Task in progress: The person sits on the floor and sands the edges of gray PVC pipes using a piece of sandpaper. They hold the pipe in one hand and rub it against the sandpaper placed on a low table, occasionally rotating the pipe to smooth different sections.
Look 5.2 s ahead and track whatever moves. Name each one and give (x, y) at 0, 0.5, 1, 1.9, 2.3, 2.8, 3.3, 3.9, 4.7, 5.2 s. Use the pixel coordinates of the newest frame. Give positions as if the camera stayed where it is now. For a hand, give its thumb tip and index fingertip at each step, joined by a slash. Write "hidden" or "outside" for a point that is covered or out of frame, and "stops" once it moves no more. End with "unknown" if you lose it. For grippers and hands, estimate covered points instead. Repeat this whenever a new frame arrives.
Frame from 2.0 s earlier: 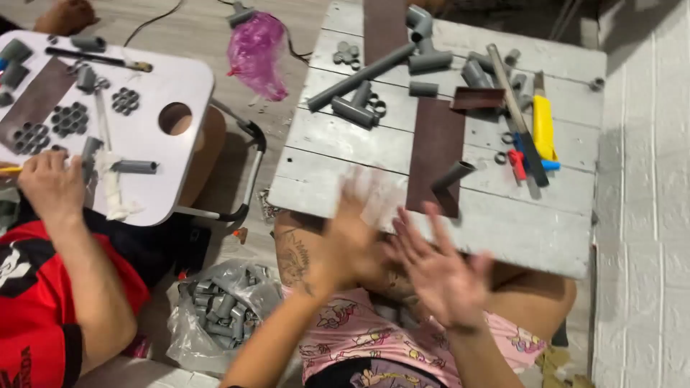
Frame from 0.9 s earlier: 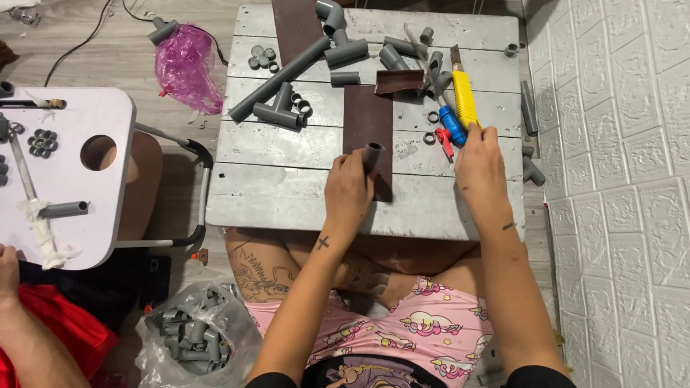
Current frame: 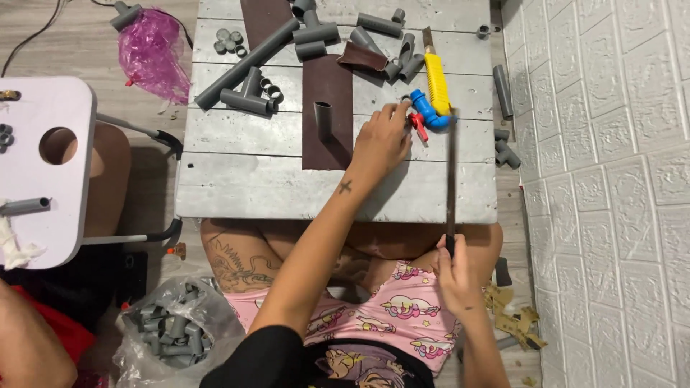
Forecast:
gray PVC pipe with angled end: (322, 120) (322, 120) (322, 120) (322, 120) (322, 120) (322, 120) (322, 120) (322, 120) (322, 120) (326, 134)
long metal file with black handle: (452, 183) (408, 178) (508, 140) (378, 144) (372, 140) (373, 141) (438, 112) (369, 145) (461, 107) (445, 97)
left hand: (388, 104)/(380, 91) (343, 177)/(346, 166) (261, 166)/(260, 172) (260, 167)/(259, 172) (260, 166)/(259, 171) (260, 168)/(259, 173) (261, 169)/(260, 174) (257, 167)/(257, 170) (315, 164)/(312, 121) (322, 167)/(310, 124)
right hand: (429, 244)/(426, 235) (415, 241)/(415, 239) (456, 228)/(446, 232) (396, 201)/(401, 210) (392, 184)/(395, 202) (393, 188)/(391, 215) (441, 169)/(432, 194) (390, 184)/(390, 215) (459, 131)/(474, 120) (326, 149)/(323, 127)

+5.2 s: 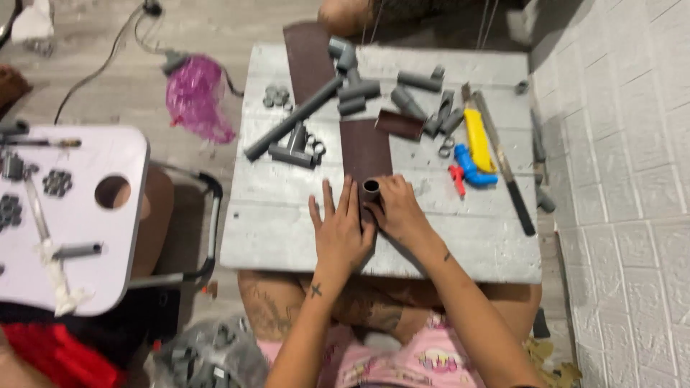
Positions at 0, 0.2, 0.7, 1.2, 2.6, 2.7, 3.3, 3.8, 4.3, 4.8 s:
gray PVC pipe with angled end: (371, 194) (398, 199) (397, 181) (379, 176) (369, 180) (369, 180) (375, 170) (389, 142) (422, 115) (400, 147)
flat brown sandpaper strip: (367, 170) (367, 180) (367, 180) (367, 183) (360, 192) (360, 192) (361, 182) (354, 199) (371, 198) (378, 175)
left hand: (366, 225)/(355, 184) (365, 229)/(349, 190) (364, 230)/(347, 190) (365, 230)/(349, 190) (423, 317)/(450, 286) (385, 257)/(387, 206) (385, 238)/(372, 214) (361, 249)/(344, 241) (336, 242)/(343, 207) (366, 181)/(361, 159)
right hand: (368, 206)/(366, 186) (389, 216)/(387, 199) (386, 196)/(386, 186) (373, 194)/(381, 175) (447, 256)/(380, 236) (484, 268)/(399, 249) (369, 186)/(378, 166) (383, 163)/(390, 143) (399, 139)/(408, 124) (398, 176)/(398, 155)

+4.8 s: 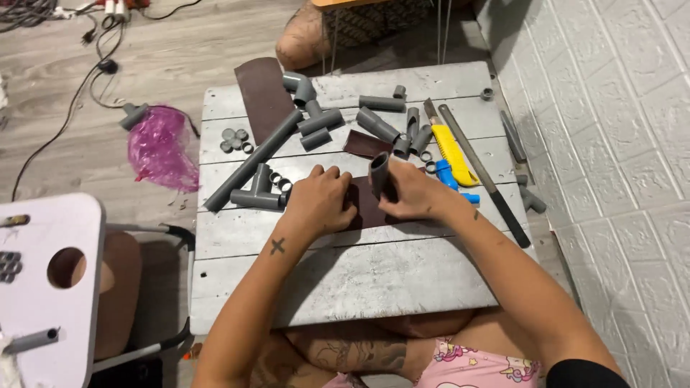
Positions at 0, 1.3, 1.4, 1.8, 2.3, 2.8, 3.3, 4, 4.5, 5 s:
gray PVC pipe with angled end: (378, 176) (364, 180) (370, 180) (363, 190) (371, 179) (362, 180) (360, 188) (363, 186) (371, 180) (377, 185)
right hand: (383, 199)/(380, 177) (366, 205)/(371, 183) (372, 205)/(379, 181) (370, 210)/(371, 192) (371, 202)/(379, 182) (363, 205)/(368, 186) (362, 213)/(369, 191) (365, 207)/(373, 187) (374, 205)/(380, 183) (379, 211)/(382, 190)

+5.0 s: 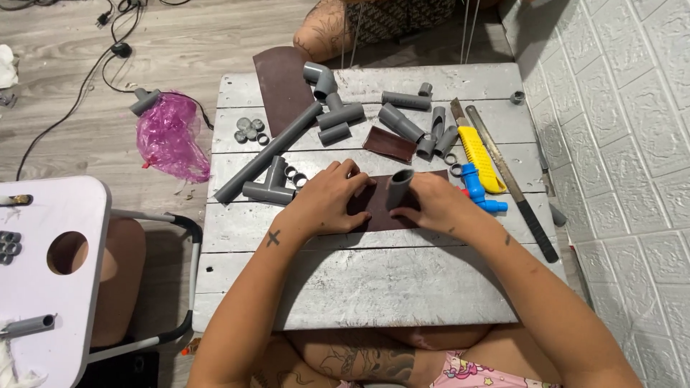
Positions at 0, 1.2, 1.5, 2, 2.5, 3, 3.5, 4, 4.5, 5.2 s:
gray PVC pipe with angled end: (399, 189) (374, 176) (375, 172) (394, 181) (394, 185) (392, 184) (394, 208) (387, 201) (477, 137) (454, 136)
flat brown sandpaper strip: (382, 203) (380, 205) (380, 205) (380, 205) (380, 205) (380, 205) (380, 205) (380, 205) (380, 204) (371, 230)
left hand: (366, 216)/(363, 187) (345, 165)/(367, 125) (365, 181)/(373, 150) (390, 202)/(396, 168) (397, 202)/(402, 177) (396, 202)/(401, 180) (401, 224)/(408, 199) (394, 196)/(381, 144) (388, 202)/(396, 193) (377, 235)/(376, 207)
right hand: (396, 216)/(400, 194) (388, 193)/(392, 171) (397, 185)/(406, 165) (408, 177)/(418, 157) (408, 179)/(415, 168) (407, 178)/(423, 164) (408, 205)/(421, 182) (396, 187)/(386, 180) (430, 155)/(455, 121) (411, 176)/(431, 136)

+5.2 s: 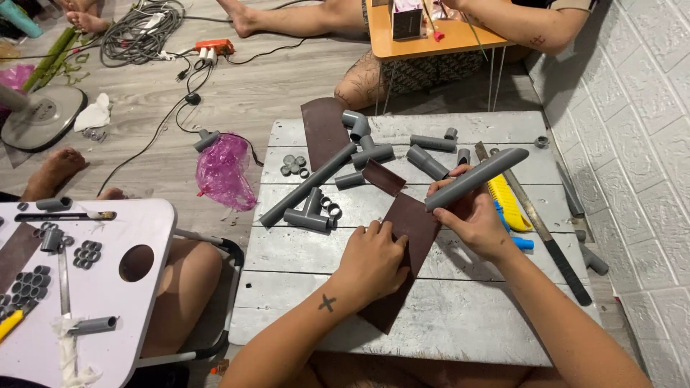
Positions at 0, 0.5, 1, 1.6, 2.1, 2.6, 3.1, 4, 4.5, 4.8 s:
gray PVC pipe with angled end: (477, 178) (478, 175) (447, 192) (417, 205) (419, 214) (414, 213) (412, 213) (410, 202) (408, 188) (410, 215)
flat brown sandpaper strip: (396, 262) (402, 286) (386, 225) stops
left hand: (401, 268)/(401, 240) (412, 278)/(409, 243) (407, 254)/(394, 201) (408, 259)/(397, 198) (410, 263)/(391, 196) stops
right hand: (435, 213)/(455, 177) (436, 209)/(454, 177) (417, 219)/(423, 191) (411, 223)/(415, 200) (411, 233)/(415, 216) (407, 236)/(412, 220) (406, 236)/(413, 219) (399, 223)/(410, 209) (401, 210)/(408, 200) (399, 231)/(405, 215)

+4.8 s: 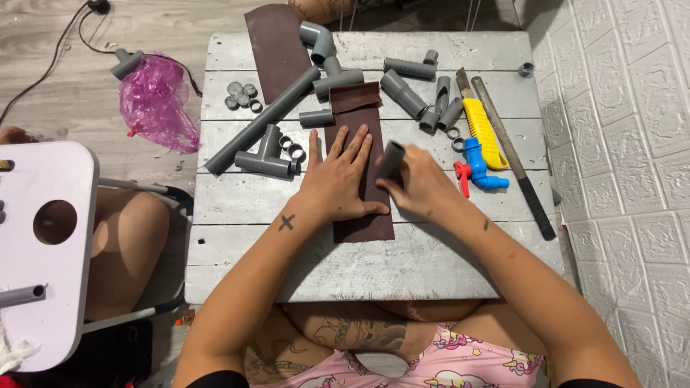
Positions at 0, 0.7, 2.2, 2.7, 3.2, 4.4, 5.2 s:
gray PVC pipe with angled end: (389, 161) (393, 161) (394, 122) (389, 131) (395, 134) (390, 128) (401, 185)
right hand: (378, 179)/(383, 161) (383, 186)/(393, 169) (384, 151)/(394, 140) (378, 152)/(386, 136) (382, 159)/(395, 145) (382, 152)/(392, 138) (393, 207)/(394, 188)

